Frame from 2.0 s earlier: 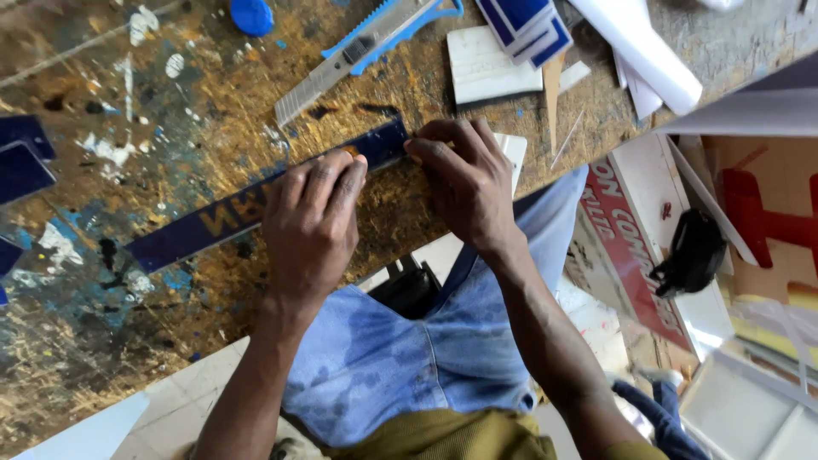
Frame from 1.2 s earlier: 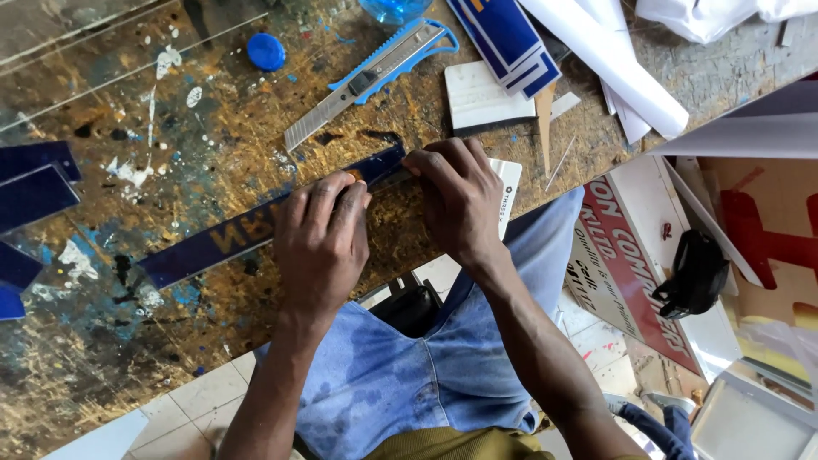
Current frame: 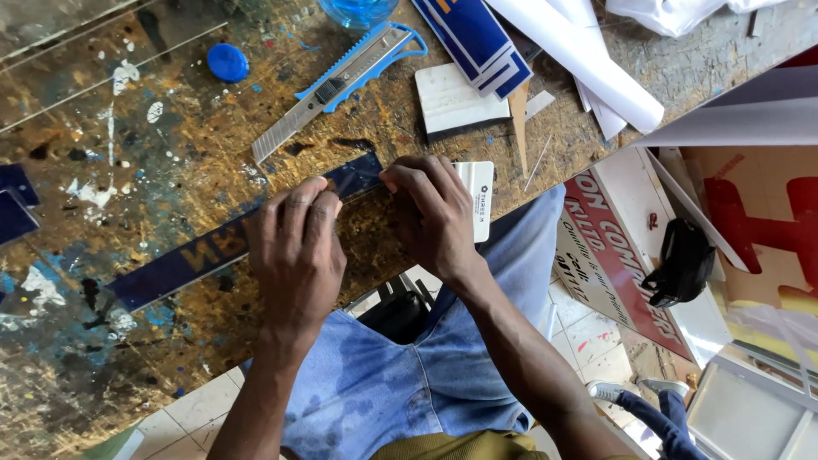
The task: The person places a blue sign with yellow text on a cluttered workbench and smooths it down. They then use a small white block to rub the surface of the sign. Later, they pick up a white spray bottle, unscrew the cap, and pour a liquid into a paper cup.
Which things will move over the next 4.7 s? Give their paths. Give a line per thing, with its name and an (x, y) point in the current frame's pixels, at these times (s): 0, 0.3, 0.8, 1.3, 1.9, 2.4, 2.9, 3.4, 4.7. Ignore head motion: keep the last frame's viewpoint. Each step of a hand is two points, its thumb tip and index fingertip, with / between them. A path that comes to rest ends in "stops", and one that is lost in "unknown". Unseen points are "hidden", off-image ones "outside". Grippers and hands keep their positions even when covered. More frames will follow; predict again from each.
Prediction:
left hand: (338, 202)/(335, 199) (339, 201)/(335, 201) (338, 202)/(335, 203) (343, 205)/(344, 200) (344, 206)/(346, 196) (349, 207)/(348, 189) (350, 208)/(355, 186) (344, 210)/(353, 188) (364, 191)/(368, 187)
right hand: (398, 180)/(378, 177) (392, 185)/(372, 165) (392, 184)/(374, 163) (395, 177)/(373, 160) (396, 179)/(373, 160) (396, 185)/(371, 160) (414, 200)/(375, 190) (416, 199)/(381, 189) (412, 198)/(397, 192)

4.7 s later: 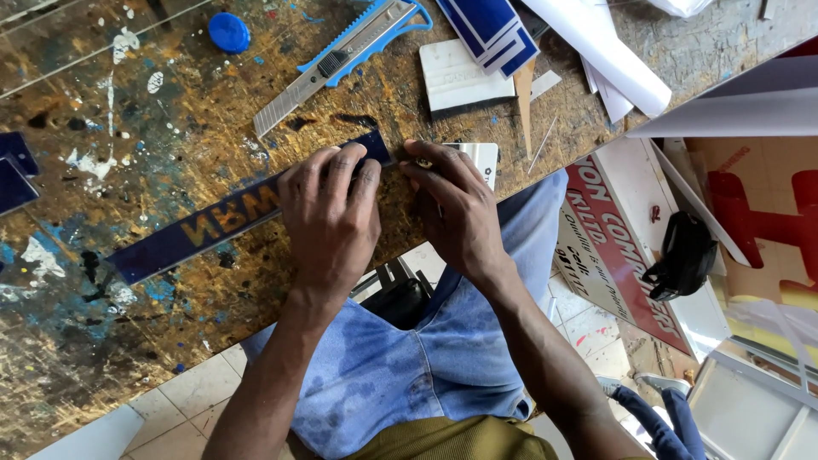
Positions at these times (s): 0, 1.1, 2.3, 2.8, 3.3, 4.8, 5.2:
blue sign strip with yellow text NRM - G: (251, 207) (251, 208) (261, 210) (245, 213) (242, 210) (222, 208) (238, 219)
left hand: (368, 170)/(372, 166) (373, 165)/(377, 165) (187, 274)/(153, 260) (126, 295)/(117, 281) (132, 279)/(133, 276) (31, 298)/(70, 282) (92, 307)/(112, 301)
right hand: (417, 177)/(401, 170) (415, 183)/(401, 177) (416, 192)/(371, 165) (405, 190)/(365, 163) (400, 187)/(366, 165) stops

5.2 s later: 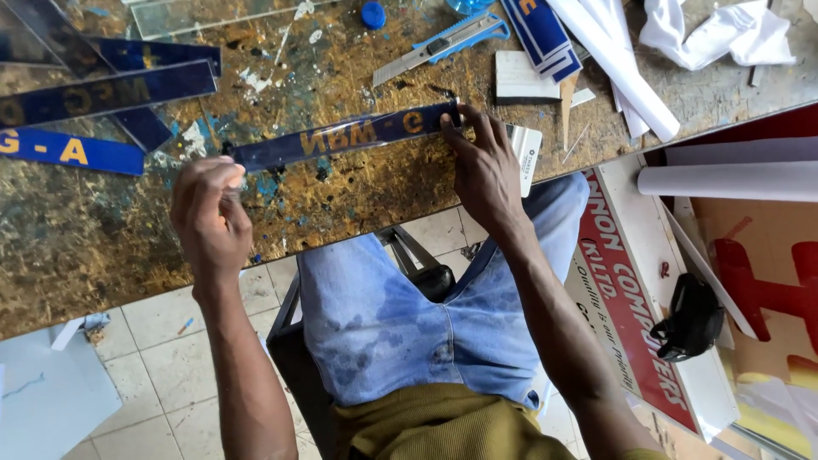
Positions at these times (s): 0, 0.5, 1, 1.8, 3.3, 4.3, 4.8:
blue sign strip with yellow text NRM - G: (343, 137) (347, 136) (347, 133) (350, 133) (349, 132) (348, 116) (356, 132)
left hand: (224, 173)/(240, 170) (431, 164)/(441, 127) (465, 156)/(445, 103) (399, 189)/(360, 141) (223, 157)/(244, 150) (219, 139)/(256, 135) (225, 173)/(257, 173)
right hand: (463, 146)/(442, 122) (462, 144)/(441, 127) (469, 149)/(444, 135) (472, 145)/(442, 121) (467, 151)/(446, 116) (465, 145)/(445, 115) (454, 142)/(449, 107)

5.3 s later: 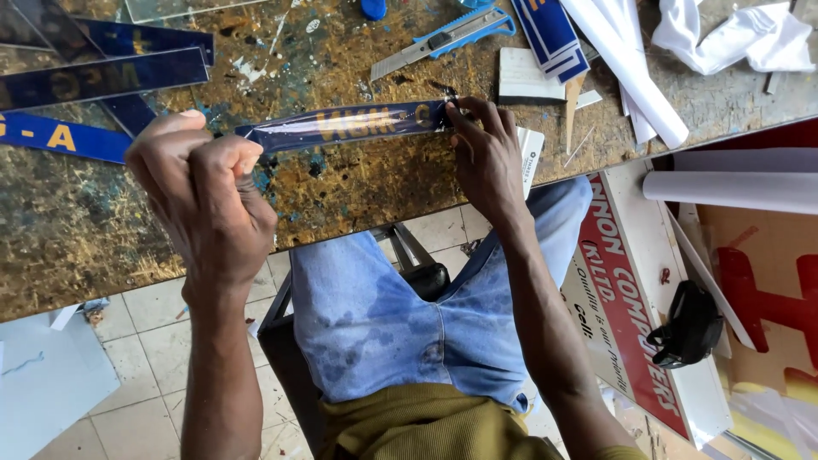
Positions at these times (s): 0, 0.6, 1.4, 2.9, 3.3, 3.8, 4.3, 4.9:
blue sign strip with yellow text NRM - G: (348, 124) (340, 144) (340, 132) (343, 132) stops
left hand: (204, 164)/(246, 159) (227, 182)/(241, 188) (232, 158)/(239, 165) (235, 155)/(242, 157) (263, 160)/(253, 144) (307, 181)/(279, 149) (344, 195)/(297, 145) (344, 191)/(295, 142)

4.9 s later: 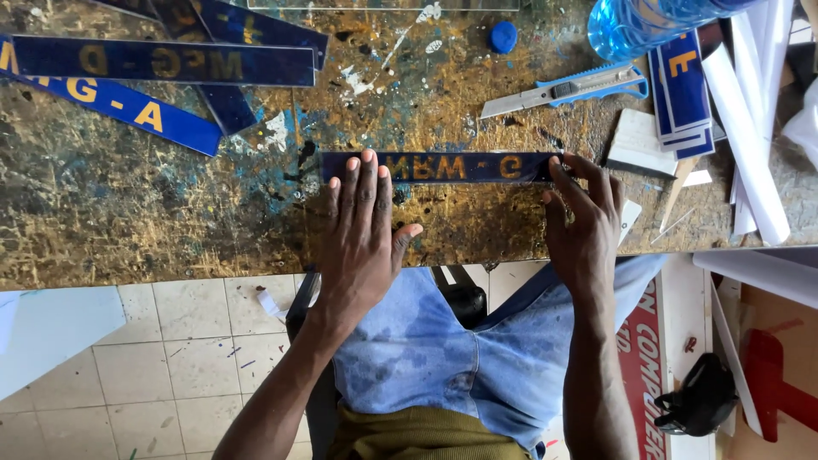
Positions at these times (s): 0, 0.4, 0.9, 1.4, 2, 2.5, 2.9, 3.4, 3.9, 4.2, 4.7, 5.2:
left hand: (426, 228)/(387, 168) (438, 227)/(402, 162) (491, 231)/(455, 156) (400, 233)/(349, 169) (422, 236)/(379, 173) (505, 241)/(471, 166) (537, 246)/(512, 169) (549, 238)/(532, 165) stops
right hand: (549, 192)/(551, 164) (549, 190)/(552, 162) (550, 189)/(551, 158) (547, 190)/(550, 160) (549, 191)/(552, 161) (551, 193)/(550, 162) (550, 198)/(550, 164) (550, 201)/(599, 149) (557, 185)/(561, 171) (559, 176)/(556, 178) (577, 191)/(569, 176) (563, 175)/(549, 176)

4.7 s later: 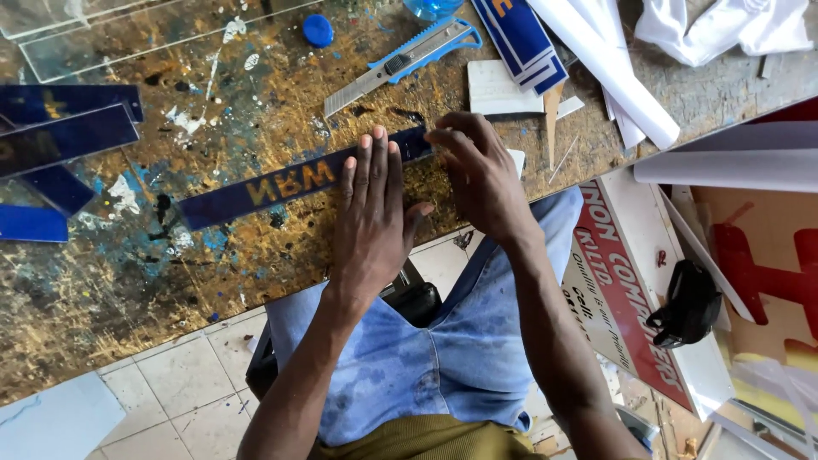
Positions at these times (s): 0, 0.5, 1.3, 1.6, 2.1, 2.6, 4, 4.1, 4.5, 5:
left hand: (440, 206)/(396, 142) (441, 206)/(397, 143) (447, 205)/(411, 141) (453, 210)/(427, 145) (436, 219)/(420, 160) (430, 209)/(412, 153) (271, 252)/(207, 211) (288, 247)/(227, 202) (436, 216)/(393, 156) (445, 210)/(414, 152)
right hand: (444, 154)/(428, 142) (426, 142)/(415, 148) (455, 167)/(440, 165) (449, 163)/(440, 157) (472, 182)/(452, 172) (448, 189)/(427, 158) (437, 176)/(418, 133) (436, 175)/(418, 131) (446, 163)/(443, 125) (480, 201)/(520, 142)

